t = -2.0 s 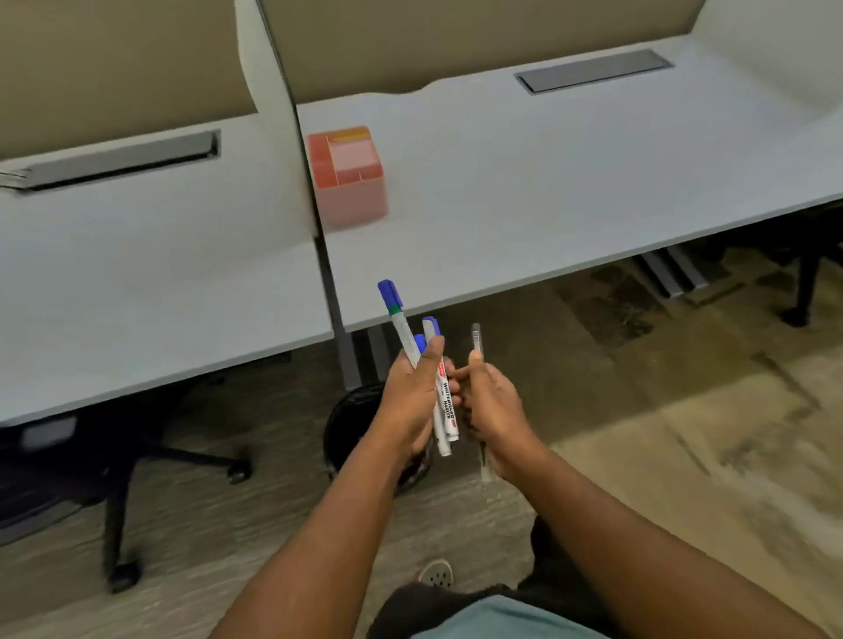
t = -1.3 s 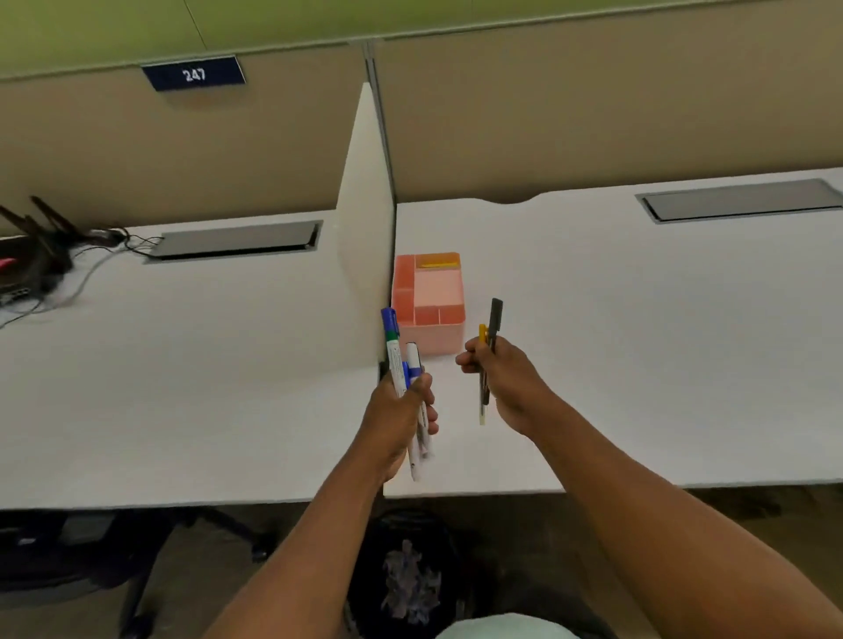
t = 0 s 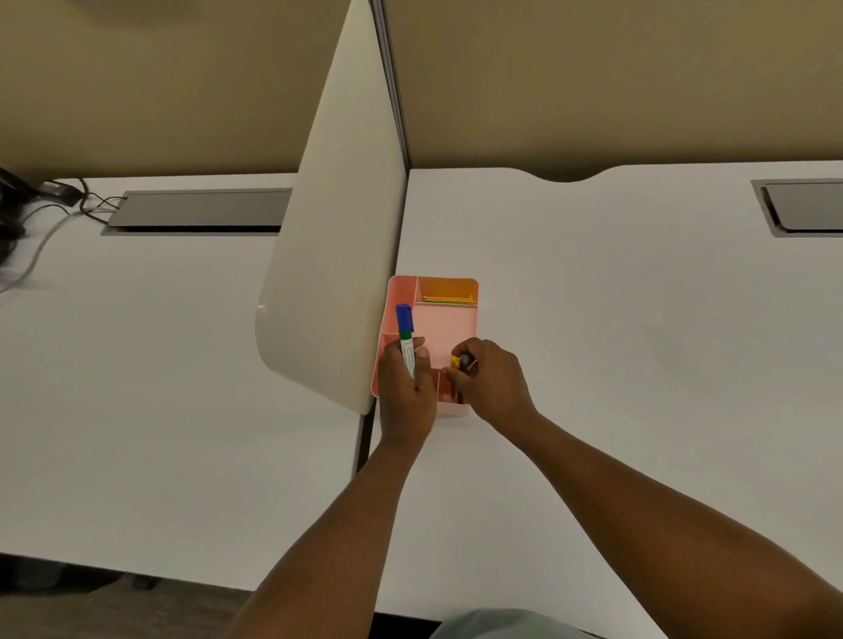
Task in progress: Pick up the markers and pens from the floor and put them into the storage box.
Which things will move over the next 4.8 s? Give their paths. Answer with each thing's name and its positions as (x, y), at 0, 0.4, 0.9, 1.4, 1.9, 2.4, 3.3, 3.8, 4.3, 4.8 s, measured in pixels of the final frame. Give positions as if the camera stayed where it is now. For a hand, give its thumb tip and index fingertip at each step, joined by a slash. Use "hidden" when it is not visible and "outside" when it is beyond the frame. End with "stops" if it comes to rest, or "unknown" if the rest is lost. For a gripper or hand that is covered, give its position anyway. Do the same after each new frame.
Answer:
bunch of blue-capped white markers: (407, 345) (382, 345) (405, 354) (404, 370) (412, 370) stops
left hand: (424, 347)/(416, 336) (393, 343)/(387, 340) (428, 355)/(408, 353) (421, 357)/(402, 348) (448, 439)/(416, 391) outside/(397, 593) outside outside outside outside
right hand: (446, 365)/(457, 357) (448, 366)/(459, 354) (451, 363)/(463, 350) (448, 364)/(471, 340) (460, 462)/(493, 401) outside/(522, 637) outside outside outside outside

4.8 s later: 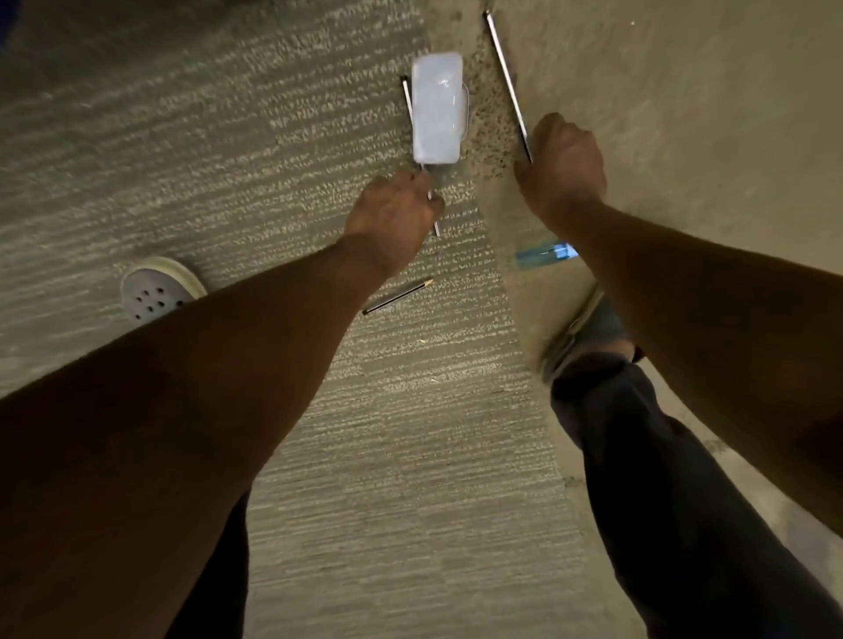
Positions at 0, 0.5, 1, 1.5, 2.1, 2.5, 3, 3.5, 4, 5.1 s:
long black and silver pencil: (420, 158) (429, 231) (333, 187) (358, 258) (311, 242) (256, 251) hidden hidden hidden hidden
long black and silver pencil: (508, 87) (526, 151) (457, 193) (350, 274) (312, 261) (262, 276) hidden hidden hidden hidden
short black pencil: (398, 296) (398, 296) (398, 296) (398, 296) (398, 297) (358, 270) hidden hidden hidden hidden
left hand: (407, 214)/(427, 196) (413, 239)/(421, 224) (337, 169)/(354, 149) (367, 262)/(391, 241) (324, 227)/(337, 212) (277, 218)/(286, 193) unknown
right hand: (527, 145)/(544, 138) (534, 209)/(533, 211) (492, 197)/(480, 186) (413, 238)/(417, 209) (402, 281)/(410, 298) (371, 260)/(368, 270) unknown

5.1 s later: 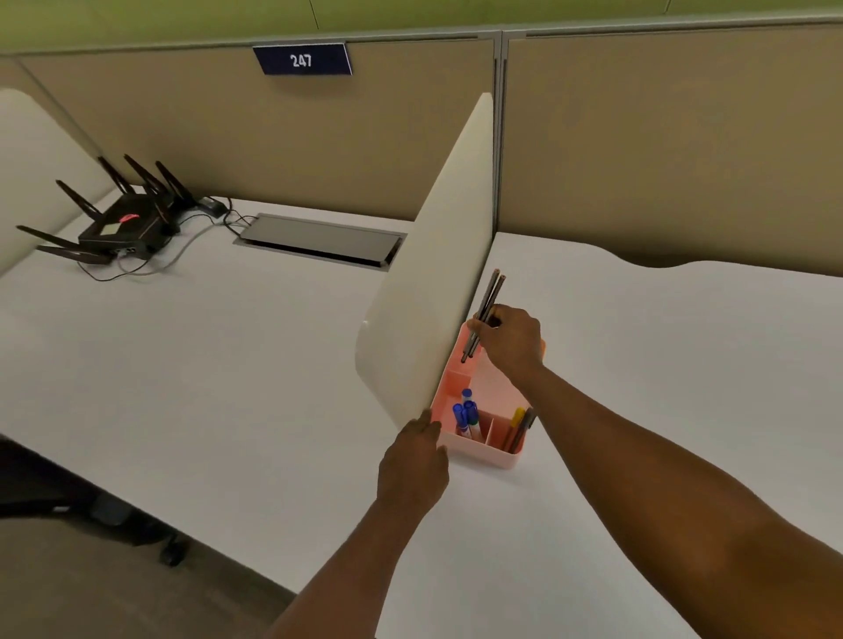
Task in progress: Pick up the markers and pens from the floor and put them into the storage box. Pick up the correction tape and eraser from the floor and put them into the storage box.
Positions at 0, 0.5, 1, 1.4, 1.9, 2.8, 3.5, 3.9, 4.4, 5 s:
long black and silver pencil: (479, 314) (468, 330) stops
left hand: (445, 443)/(437, 415) (447, 441)/(437, 411) (445, 444)/(435, 411) (448, 511)/(427, 454) outside outside outside outside outside outside
right hand: (471, 318)/(483, 333) (465, 333)/(480, 338) (478, 349)/(487, 349) (489, 474)/(525, 436) outside outside outside outside outside outside

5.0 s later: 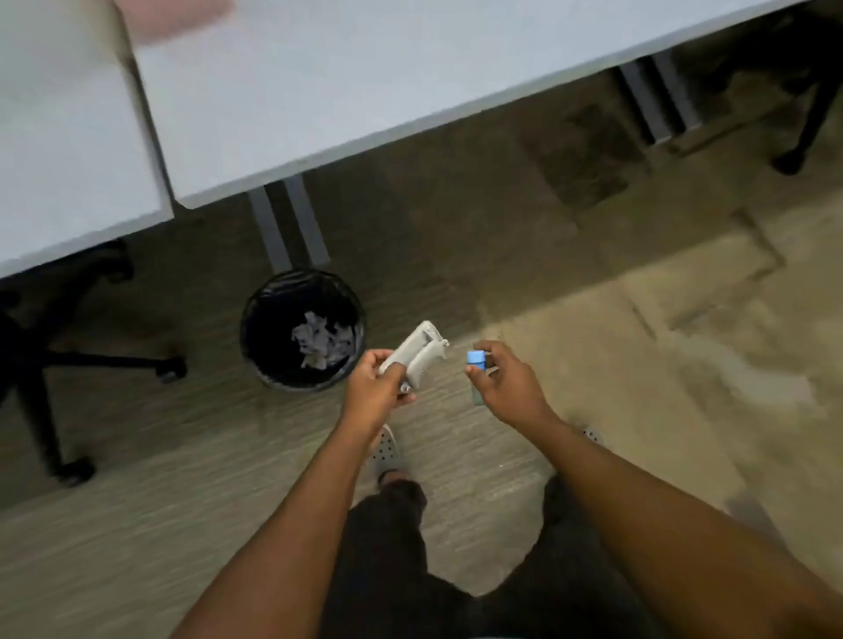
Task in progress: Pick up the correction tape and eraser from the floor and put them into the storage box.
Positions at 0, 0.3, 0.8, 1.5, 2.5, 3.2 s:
white plastic correction tape case: (414, 354) (320, 338) (204, 179) outside outside outside
small blue capped tube: (477, 372) (402, 306) (240, 147) outside outside outside
left hand: (402, 365)/(404, 359) (300, 337)/(308, 335) (186, 152)/(211, 158) outside outside outside
right hand: (469, 366)/(475, 348) (398, 316)/(393, 288) (174, 196)/(223, 155) outside outside outside

